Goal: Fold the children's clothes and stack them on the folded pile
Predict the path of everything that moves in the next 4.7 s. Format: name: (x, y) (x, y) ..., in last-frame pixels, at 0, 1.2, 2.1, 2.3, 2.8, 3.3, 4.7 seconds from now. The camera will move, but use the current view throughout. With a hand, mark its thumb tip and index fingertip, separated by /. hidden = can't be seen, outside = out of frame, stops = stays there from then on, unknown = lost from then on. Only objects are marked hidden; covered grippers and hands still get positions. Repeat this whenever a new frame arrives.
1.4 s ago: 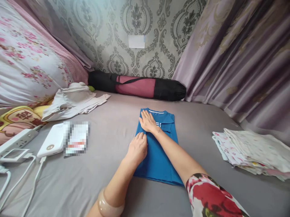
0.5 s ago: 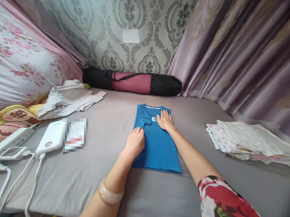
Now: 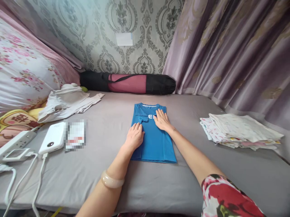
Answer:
blue child's T-shirt: (152, 132) (151, 132) (150, 132) (151, 132) (151, 126) stops
left hand: (143, 132)/(142, 126) (131, 156)/(141, 154) (122, 161)/(136, 155) (119, 159)/(136, 151) (132, 138)/(130, 143) (135, 133)/(129, 137) (131, 129)/(130, 132)
right hand: (154, 116)/(157, 111) (168, 162)/(164, 156) (175, 158)/(164, 153) (174, 155)/(164, 151) (171, 139)/(167, 139) (169, 133)/(168, 135) (170, 135)/(169, 134)

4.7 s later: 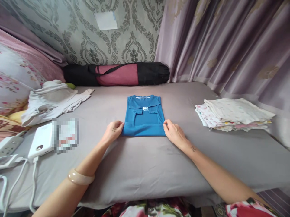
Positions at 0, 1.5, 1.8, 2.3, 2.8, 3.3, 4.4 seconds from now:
left hand: (125, 123)/(124, 126) (142, 133)/(141, 123) (141, 132)/(140, 123) (139, 130)/(135, 121) (136, 129)/(132, 120) (137, 130)/(134, 120) (141, 133)/(144, 132)
right hand: (165, 125)/(164, 124) (147, 141)/(142, 130) (148, 139)/(142, 130) (154, 133)/(151, 123) (158, 128)/(158, 118) (157, 129)/(156, 118) (152, 137)/(146, 128)

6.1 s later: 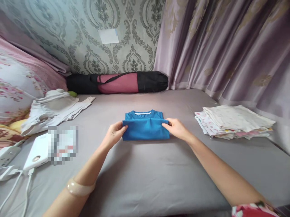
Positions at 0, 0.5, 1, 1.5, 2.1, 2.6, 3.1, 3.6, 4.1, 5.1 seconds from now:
blue child's T-shirt: (145, 127) (145, 121) stops
left hand: (128, 126)/(129, 128) (129, 114)/(130, 115) (128, 114)/(128, 115) (127, 114)/(127, 114) (135, 112)/(131, 112) (144, 117)/(142, 111) (144, 117)/(142, 112) (143, 116)/(139, 112) (140, 115)/(134, 111) (138, 113)/(133, 110)
right hand: (162, 124)/(161, 126) (160, 111)/(160, 112) (160, 111)/(160, 112) (159, 111)/(161, 112) (157, 109)/(160, 110) (146, 117)/(143, 111) (146, 118)/(143, 112) (148, 117)/(148, 111) (151, 115)/(154, 109) (152, 113)/(154, 108)

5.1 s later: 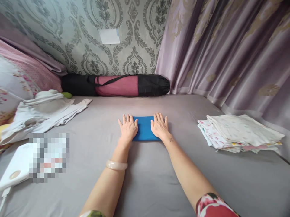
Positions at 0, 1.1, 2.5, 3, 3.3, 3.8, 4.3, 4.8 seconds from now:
left hand: (137, 120)/(132, 115) (127, 116)/(128, 114) (112, 117)/(114, 115) (111, 117)/(112, 115) (112, 117)/(113, 115) (131, 120)/(135, 116) (135, 124)/(137, 118) (138, 124)/(137, 119)
right hand: (152, 120)/(155, 115) (138, 126)/(140, 119) (122, 124)/(127, 117) (120, 128)/(124, 120) (117, 133)/(121, 124) (135, 127)/(136, 119) (139, 128)/(139, 120) (146, 124)/(147, 118)

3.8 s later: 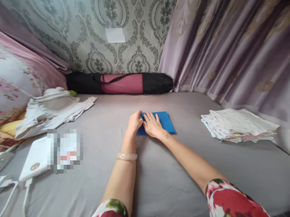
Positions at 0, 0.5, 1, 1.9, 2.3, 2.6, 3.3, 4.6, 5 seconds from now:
blue child's T-shirt: (155, 123) (152, 123) (151, 123) (151, 124) (152, 124) (152, 124) (151, 124) (152, 101) (151, 114)
left hand: (139, 115)/(142, 112) (142, 119)/(144, 114) (146, 120)/(144, 115) (146, 120)/(144, 114) (146, 120)/(144, 114) (146, 118)/(142, 113) (139, 117)/(138, 113) (135, 97)/(139, 93) (132, 117)/(139, 116)
right hand: (144, 122)/(144, 115) (147, 123)/(147, 116) (154, 120)/(153, 114) (160, 117)/(161, 112) (160, 119)/(161, 113) (160, 119)/(162, 113) (161, 115)/(162, 112) (166, 99)/(163, 96) (169, 117)/(162, 116)

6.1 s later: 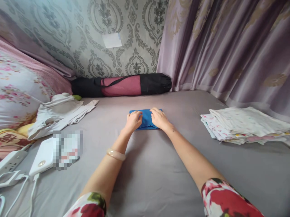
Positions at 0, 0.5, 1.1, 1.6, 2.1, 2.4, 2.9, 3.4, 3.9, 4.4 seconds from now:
left hand: (142, 116)/(143, 114) (146, 119)/(144, 114) (145, 117)/(144, 112) (145, 118)/(144, 114) (145, 118)/(141, 113) (144, 117)/(140, 112) (140, 116)/(134, 113) stops
right hand: (153, 115)/(149, 112) (148, 119)/(147, 114) (148, 118)/(147, 112) (148, 119)/(146, 113) (151, 118)/(151, 112) (152, 116)/(152, 110) unknown

